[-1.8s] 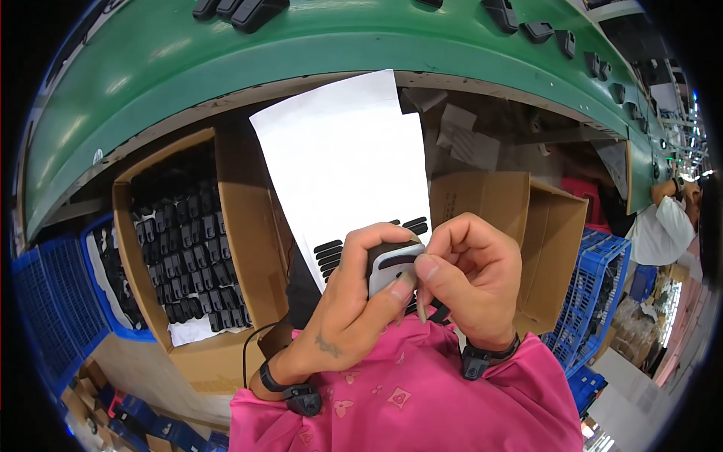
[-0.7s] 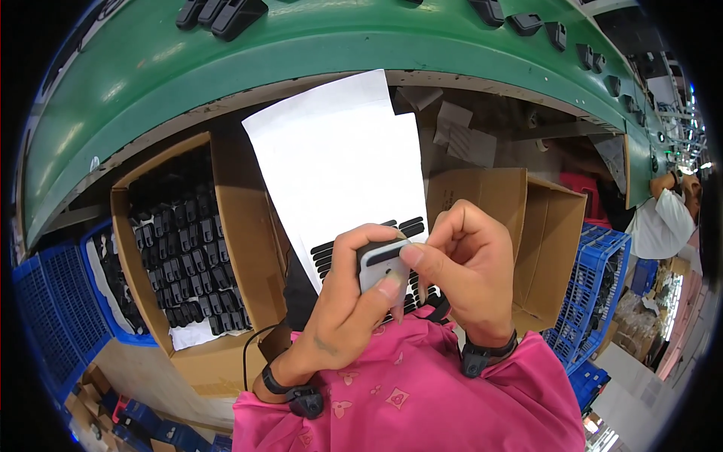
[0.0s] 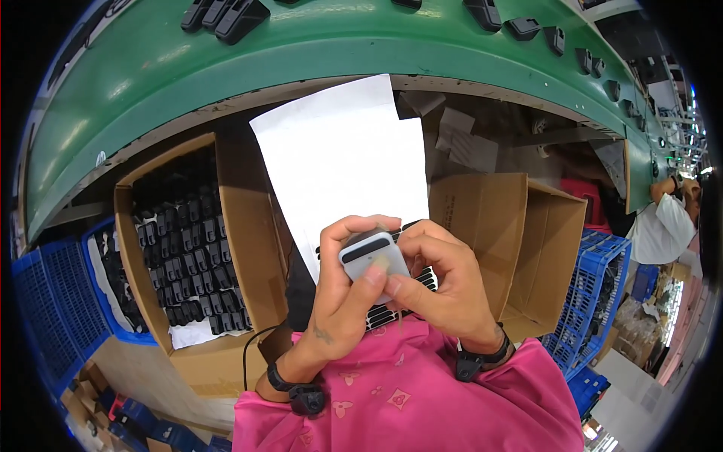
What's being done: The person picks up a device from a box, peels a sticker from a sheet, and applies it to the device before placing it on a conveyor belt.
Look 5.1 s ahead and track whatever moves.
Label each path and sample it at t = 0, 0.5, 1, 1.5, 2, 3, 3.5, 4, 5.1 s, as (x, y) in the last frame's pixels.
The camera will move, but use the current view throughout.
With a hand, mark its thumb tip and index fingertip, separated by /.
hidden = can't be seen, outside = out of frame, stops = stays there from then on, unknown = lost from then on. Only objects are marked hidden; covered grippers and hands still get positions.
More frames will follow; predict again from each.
black device with grey base: (374, 263) (371, 268) (375, 259) (283, 234) (327, 219) (381, 257) (382, 258) (384, 260) (366, 273)
black strip sticker: (365, 249) (358, 257) (350, 267) (280, 266) (332, 250) hidden hidden hidden hidden
black strip sticker: hidden hidden hidden hidden hidden (386, 250) (387, 251) (387, 252) (398, 218)
left hand: (380, 265)/(367, 218) (380, 265)/(375, 229) (376, 274)/(365, 223) (250, 223)/(288, 178) (280, 212)/(329, 178) (390, 272)/(375, 216) (394, 273)/(378, 215) (395, 273)/(379, 217) (373, 283)/(375, 224)
right hand: (390, 284)/(392, 261) (386, 290)/(396, 265) (395, 279)/(399, 249) (385, 248)/(382, 223) (382, 259)/(382, 250) (412, 252)/(421, 240) (414, 252)/(423, 239) (415, 253)/(422, 243) (430, 223)/(430, 213)

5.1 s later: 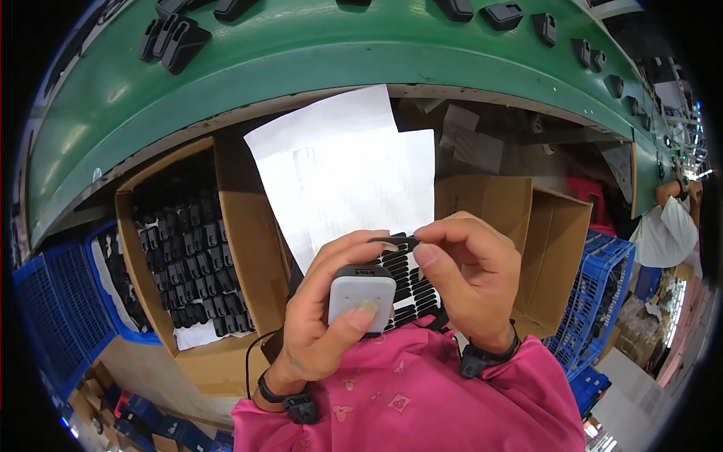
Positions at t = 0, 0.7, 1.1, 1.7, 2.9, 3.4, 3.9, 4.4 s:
black device with grey base: (361, 297) (378, 293) (381, 291) (383, 290) (379, 287) (376, 283) (369, 278) (365, 287)
black strip sticker: (395, 240) (385, 298) (383, 292) (381, 289) (376, 286) (373, 287) (369, 286) (363, 266)
left hand: (368, 309)/(371, 245) (390, 303)/(370, 245) (398, 307)/(377, 248) (398, 304)/(378, 247) (374, 300)/(375, 245) (376, 299)/(372, 243) (377, 293)/(363, 239) (353, 281)/(367, 237)
right hand: (428, 245)/(428, 234) (410, 295)/(417, 284) (406, 290)/(416, 282) (402, 290)/(415, 280) (394, 284)/(407, 276) (391, 278)/(405, 272) (387, 275)/(404, 268) (404, 257)/(398, 258)

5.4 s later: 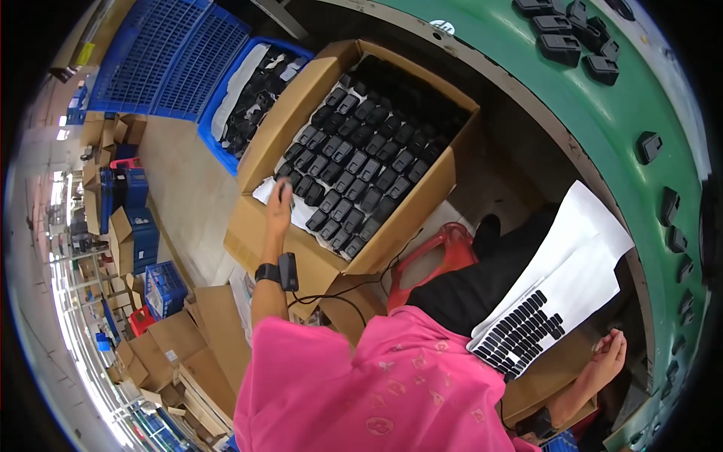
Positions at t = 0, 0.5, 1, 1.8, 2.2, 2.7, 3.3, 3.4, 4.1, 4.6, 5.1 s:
black device with grey base: (282, 188) (312, 209) hidden hidden hidden hidden hidden hidden hidden hidden hidden
black device with grey base: hidden hidden hidden hidden hidden hidden hidden hidden (674, 247) (591, 306) (548, 261)
black device with grey base: hidden hidden hidden (597, 73) (661, 239) (664, 242) (678, 237) (682, 238) (689, 263) stops
black device with grey base: hidden hidden hidden (585, 64) (673, 218) (674, 220) (686, 223) (690, 226) hidden hidden hidden
black device with grey base: hidden hidden hidden hidden (673, 198) (675, 197) (675, 197) (697, 225) hidden hidden hidden
black device with grey base: hidden hidden hidden hidden (674, 172) (675, 175) (693, 197) hidden hidden hidden hidden
black device with grey base: hidden hidden hidden hidden (643, 102) (642, 135) (675, 154) (679, 156) hidden hidden hidden
black device with grey base: hidden hidden hidden (574, 30) (585, 29) (618, 69) (671, 185) (679, 207) hidden hidden hidden
black device with grey base: hidden hidden (517, 5) (517, 5) (517, 5) (582, 31) (669, 127) (677, 142) (695, 168) stops
left hand: (292, 187)/(290, 178) (310, 219)/(307, 213) (337, 263)/(337, 253) (579, 87)/(566, 25) (673, 187)/(673, 129) (615, 57)/(595, 25) (678, 175)/(672, 137) (686, 201)/(682, 162) (665, 233)/(664, 195) (598, 307)/(602, 279) (559, 260)/(557, 235)
right hand: (622, 334)/(616, 330) (620, 333)/(614, 330) (607, 344)/(599, 344) (606, 320)/(599, 319) (623, 301)/(615, 301) (632, 277)/(662, 275) (670, 231)/(689, 234) (676, 239)/(694, 244) (666, 243)/(684, 243) (566, 334)/(580, 327) (535, 315)/(541, 314)

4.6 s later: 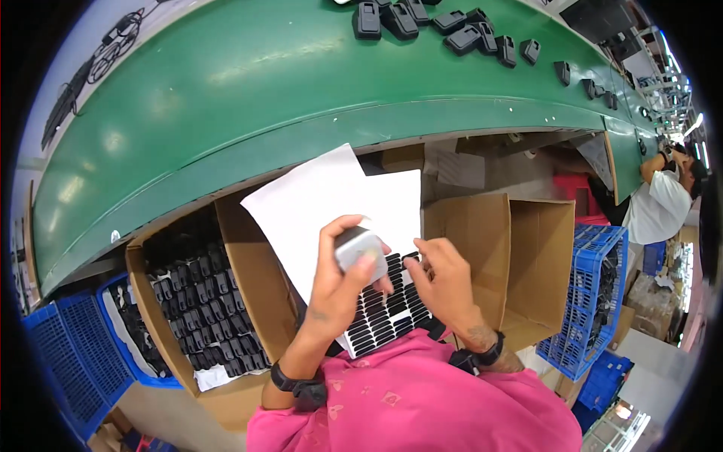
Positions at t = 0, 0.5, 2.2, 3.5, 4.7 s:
black device with grey base: (361, 253) (308, 261) (378, 305) (375, 307) (290, 255)
left hand: (364, 250)/(352, 216) (308, 255)/(297, 234) (391, 315)/(381, 272) (387, 315)/(377, 276) (303, 248)/(296, 220)
right hand: (412, 260)/(417, 241) (371, 283)/(374, 276) (402, 299)/(408, 293) (395, 297)/(404, 292) (361, 262)/(369, 243)

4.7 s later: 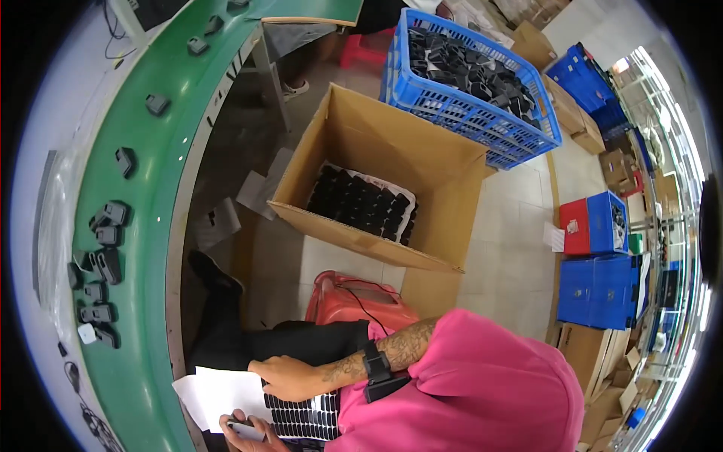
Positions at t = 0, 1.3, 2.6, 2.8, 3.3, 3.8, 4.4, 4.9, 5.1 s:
black device with grey base: (245, 429) (264, 445) (268, 448) (267, 446) (266, 444) (267, 444) (267, 444) (265, 441) outside
black strip sticker: hidden hidden outside outside (257, 449) (258, 449) (263, 447) (260, 438) outside
left hand: (242, 422)/(226, 412) (278, 443)/(252, 435) (270, 446)/(247, 433) (272, 446)/(248, 430) (271, 444)/(248, 429) (272, 443)/(248, 430) (273, 440)/(248, 432) (259, 437)/(256, 428) outside/(254, 450)
right hand: (270, 388)/(259, 374) (275, 434)/(255, 429) (249, 447)/(246, 443) (252, 447)/(250, 441) (253, 443)/(250, 438) (254, 443)/(251, 438) (255, 437)/(255, 433) (250, 386)/(256, 381) (239, 344)/(251, 340)

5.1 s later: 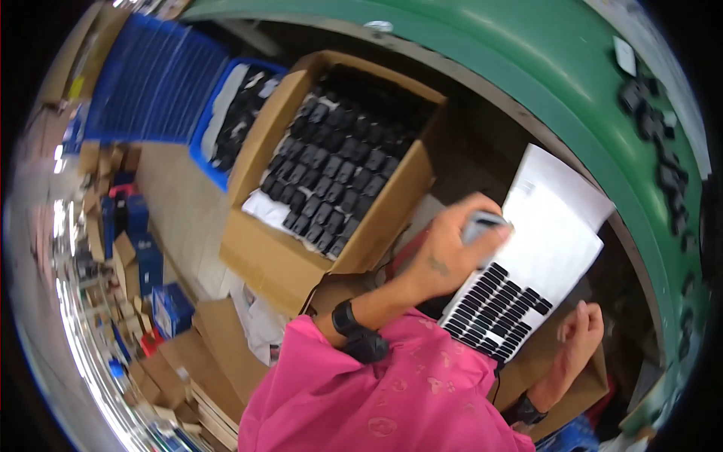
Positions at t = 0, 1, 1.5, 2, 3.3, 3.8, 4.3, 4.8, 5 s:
black device with grey base: hidden hidden (626, 88) (613, 268) (637, 316) (638, 303) (635, 302) stops
black strip sticker: hidden hidden hidden hidden (565, 323) (557, 319) (552, 317) stops
left hand: (506, 233)/(500, 225) (269, 225)/(272, 215) (344, 197)/(342, 186) (554, 276)/(556, 228) (555, 327)/(565, 286) (545, 331)/(551, 300) stops
right hand: (585, 302)/(581, 317) (587, 286)/(583, 296) (605, 84)/(622, 104) (524, 295)/(520, 281) (572, 337)/(577, 336) (569, 333)/(570, 331) (565, 329)/(565, 328) (561, 328)/(565, 329) (560, 326)/(564, 328)

